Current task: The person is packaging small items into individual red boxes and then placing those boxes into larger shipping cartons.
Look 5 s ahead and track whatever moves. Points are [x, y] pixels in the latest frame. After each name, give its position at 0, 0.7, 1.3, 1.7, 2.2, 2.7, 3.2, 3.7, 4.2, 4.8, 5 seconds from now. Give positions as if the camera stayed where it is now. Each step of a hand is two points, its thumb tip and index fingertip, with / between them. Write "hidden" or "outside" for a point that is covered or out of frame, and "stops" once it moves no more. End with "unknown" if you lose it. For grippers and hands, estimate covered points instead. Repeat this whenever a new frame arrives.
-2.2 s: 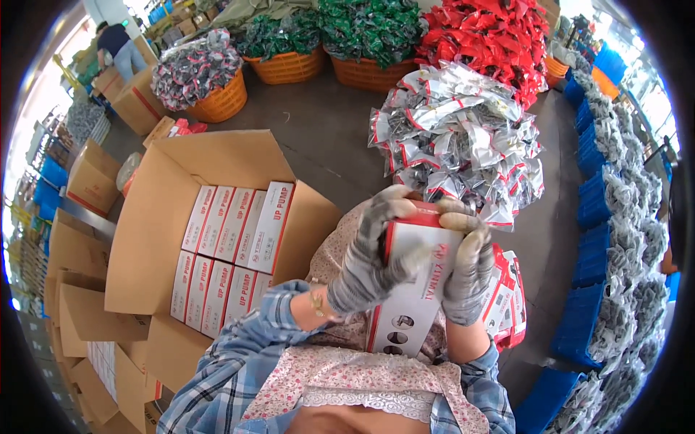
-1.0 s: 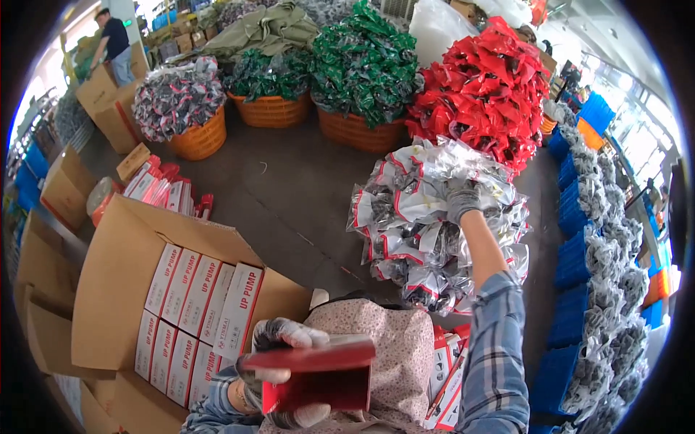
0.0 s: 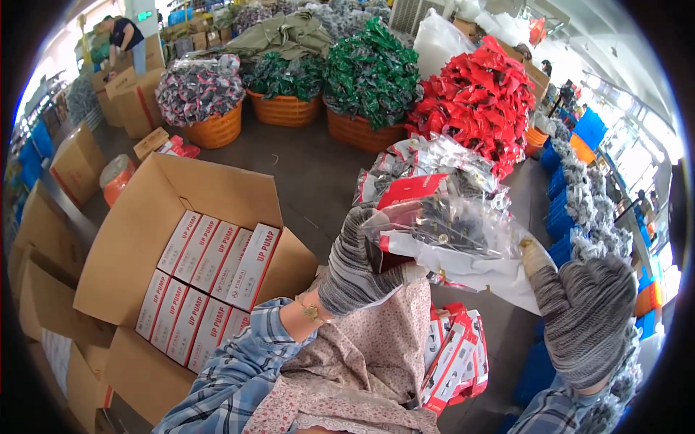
red and white pump box: [404, 230] [409, 274] [389, 249] [391, 278] [394, 276] [381, 267] [199, 249] [196, 256] [228, 256] stops
pump part in plastic bag: [462, 244] [414, 282] [387, 252] hidden hidden hidden hidden hidden hidden hidden hidden
red and white pump box: hidden hidden hidden hidden hidden hidden hidden [430, 359] [452, 375] [395, 288] [363, 304]
left hand: [415, 270]/[384, 214] [405, 310]/[406, 244] [379, 275]/[365, 221] [384, 289]/[380, 243] [379, 300]/[378, 261] [377, 309]/[360, 258] [198, 243]/[195, 242] [190, 287]/[188, 279] [208, 251]/[194, 240] [396, 288]/[396, 256] [373, 301]/[376, 268]
right hand: [551, 301]/[542, 269] [463, 274]/[471, 263] [397, 255]/[402, 217] [403, 311]/[413, 267] [400, 299]/[407, 270] [409, 318]/[388, 275] [484, 307]/[489, 298] [450, 382]/[454, 381] [455, 377]/[461, 379] [421, 296]/[444, 279] [404, 287]/[419, 273]

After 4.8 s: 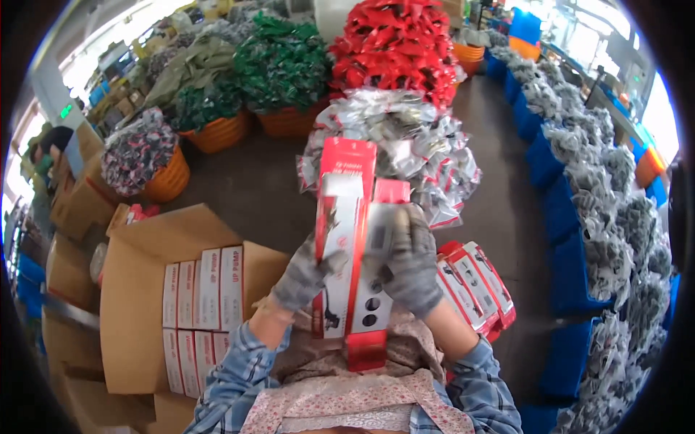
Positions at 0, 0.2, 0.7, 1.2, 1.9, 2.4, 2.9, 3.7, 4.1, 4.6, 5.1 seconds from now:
red and white pump box: [356, 255] [335, 283] [344, 297] [313, 289] [344, 278] [336, 283] [360, 311] [366, 322] [333, 296] [268, 229] [288, 258]
left hand: [343, 257]/[334, 226] [328, 279]/[320, 246] [331, 281]/[316, 255] [293, 268]/[260, 239] [359, 322]/[342, 261] [329, 289]/[326, 250] [353, 298]/[342, 257] [346, 279]/[339, 264] [306, 264]/[309, 247] [230, 248]/[203, 215] [265, 219]/[257, 196]
right hand: [373, 255]/[389, 229] [356, 253]/[368, 232] [361, 283]/[374, 271] [288, 282]/[286, 254] [321, 303]/[330, 284] [322, 270]/[336, 223] [360, 267]/[362, 249] [370, 265]/[360, 262] [354, 253]/[348, 245] [304, 223]/[299, 201] [393, 104]/[398, 111]

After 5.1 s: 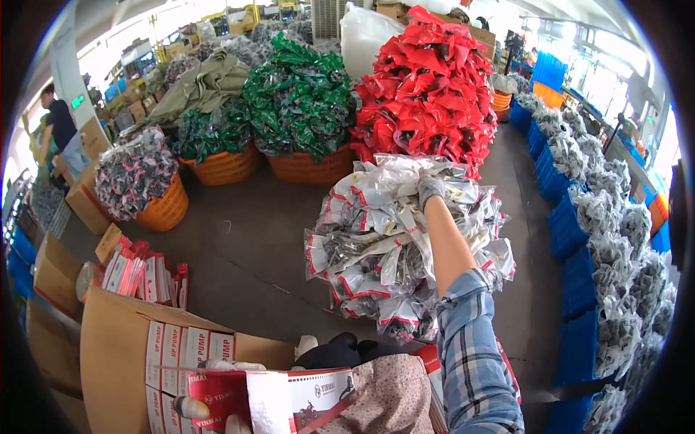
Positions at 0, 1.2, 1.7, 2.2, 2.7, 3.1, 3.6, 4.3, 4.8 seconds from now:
red and white pump box: [285, 399] [286, 390] [366, 385] [280, 396] [287, 422] [292, 419] [284, 408] [172, 368] [169, 361]
pump part in plastic bag: [418, 176] [408, 388] [377, 426] [265, 409] hidden hidden hidden hidden hidden
left hand: [258, 395]/[242, 344] [334, 430]/[247, 381] [377, 420]/[354, 368] [261, 426]/[204, 393] outside/[229, 410] outside/[253, 432] outside/[256, 428] [161, 371]/[155, 372] [159, 392]/[156, 390]
right hand: [406, 169]/[410, 175] [514, 420]/[548, 381] [402, 425]/[407, 408] [301, 408]/[287, 348] outside outside/[303, 432] outside/[301, 429] [466, 339]/[463, 334] [494, 406]/[498, 407]

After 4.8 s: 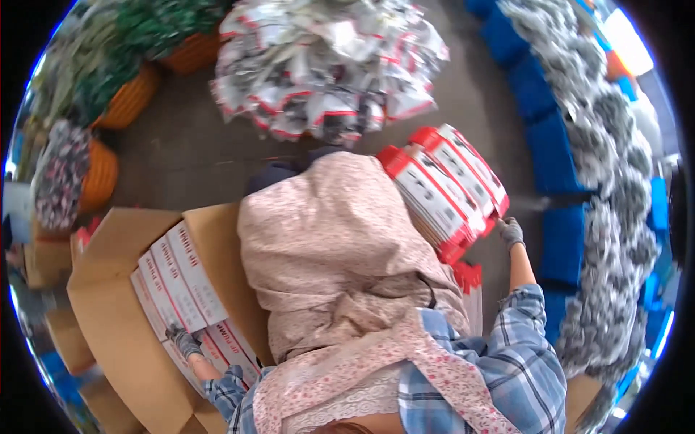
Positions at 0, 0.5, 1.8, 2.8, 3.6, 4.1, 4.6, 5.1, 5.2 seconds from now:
red and white pump box: [160, 293] [151, 305] stops
bundle of flat red and white boxes: [467, 280] [467, 280] [453, 294] [471, 300] [463, 291] [462, 289] [466, 288] [461, 295] [461, 294]
left hand: [167, 332]/[166, 333] [134, 297]/[124, 301] [138, 180]/[127, 172] [136, 171]/[130, 158] [143, 182]/[137, 171] [152, 180]/[147, 169] [147, 178]/[143, 166] [151, 184]/[147, 171] [152, 186]/[149, 173]
right hand: [488, 215]/[492, 217] [450, 299]/[462, 293] [394, 320]/[429, 309] [440, 307]/[458, 303] [407, 331]/[432, 313] [419, 316]/[426, 320] [412, 317]/[427, 303] [416, 311]/[432, 298] [416, 310]/[433, 298]

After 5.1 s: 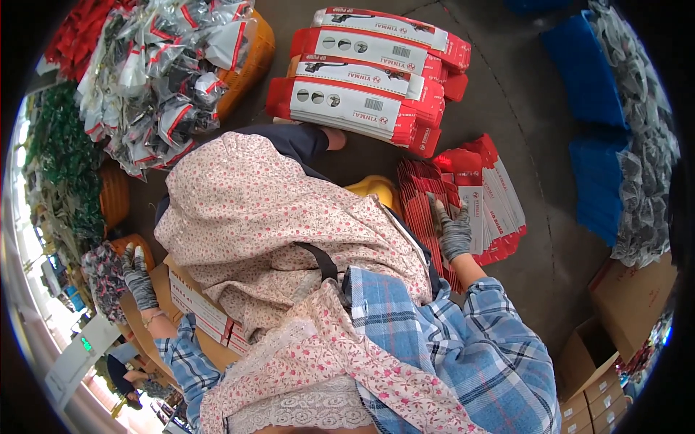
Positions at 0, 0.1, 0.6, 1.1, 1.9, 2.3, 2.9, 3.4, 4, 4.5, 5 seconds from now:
bundle of flat red and white boxes: [429, 212] [428, 211] [428, 197] [424, 192] [443, 194] [427, 124] [174, 65] [190, 102] [48, 275] [65, 317] [98, 344]
red and white pump box: hidden hidden hidden hidden hidden hidden hidden [386, 87] [365, 63] stops
left hand: [136, 253]/[132, 246] [137, 254]/[133, 246] [141, 249]/[136, 242] [139, 249]/[135, 241] [129, 235]/[127, 228] [284, 142]/[287, 120] [359, 80]/[373, 94] [343, 75]/[340, 90] [362, 85]/[359, 87] [364, 82]/[358, 79] [361, 79]/[365, 70]
right hand: [433, 221]/[445, 200] [431, 220]/[448, 200] [408, 233]/[433, 224] [412, 228]/[440, 220] [432, 236]/[477, 220] [496, 167]/[523, 123] [344, 44]/[355, 46] [467, 97]/[464, 106] [349, 58]/[374, 27] [352, 56]/[375, 38] [359, 43]/[372, 25]

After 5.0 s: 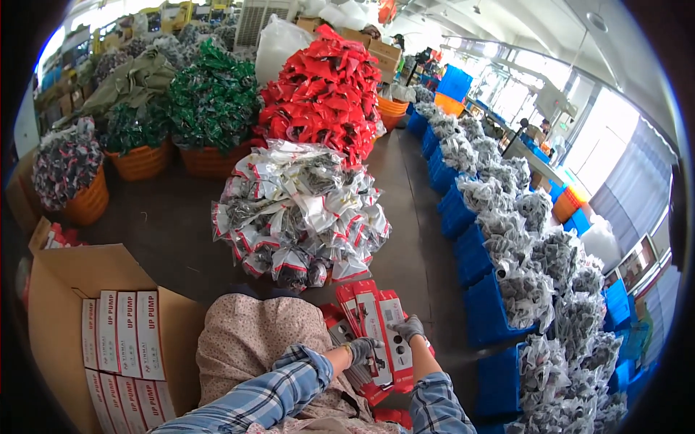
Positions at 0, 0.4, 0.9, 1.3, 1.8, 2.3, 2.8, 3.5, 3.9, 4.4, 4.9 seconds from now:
red and white pump box: [386, 339] [403, 302] [301, 358] [313, 367] [277, 358] [270, 382] [275, 383] [244, 347] [211, 287] [195, 284] [205, 284]
pump part in plastic bag: hidden hidden hidden hidden hidden hidden hidden hidden hidden [306, 159] [348, 181]
left hand: [382, 345]/[385, 342] [373, 303]/[378, 281] [290, 348]/[289, 317] [336, 350]/[313, 286] [279, 330]/[283, 299] [271, 368]/[248, 330] [273, 335]/[269, 319] [238, 336]/[238, 307] [175, 305]/[163, 264] [150, 299]/[142, 273] [198, 304]/[176, 261]
right hand: [392, 326]/[403, 321] [424, 293]/[422, 289] [310, 306]/[321, 294] [319, 299]/[318, 301] [294, 307]/[293, 295] [291, 345]/[284, 329] [308, 331]/[298, 321] [284, 321]/[283, 308] [237, 306]/[234, 263] [307, 165]/[303, 171] [339, 210]/[341, 203]

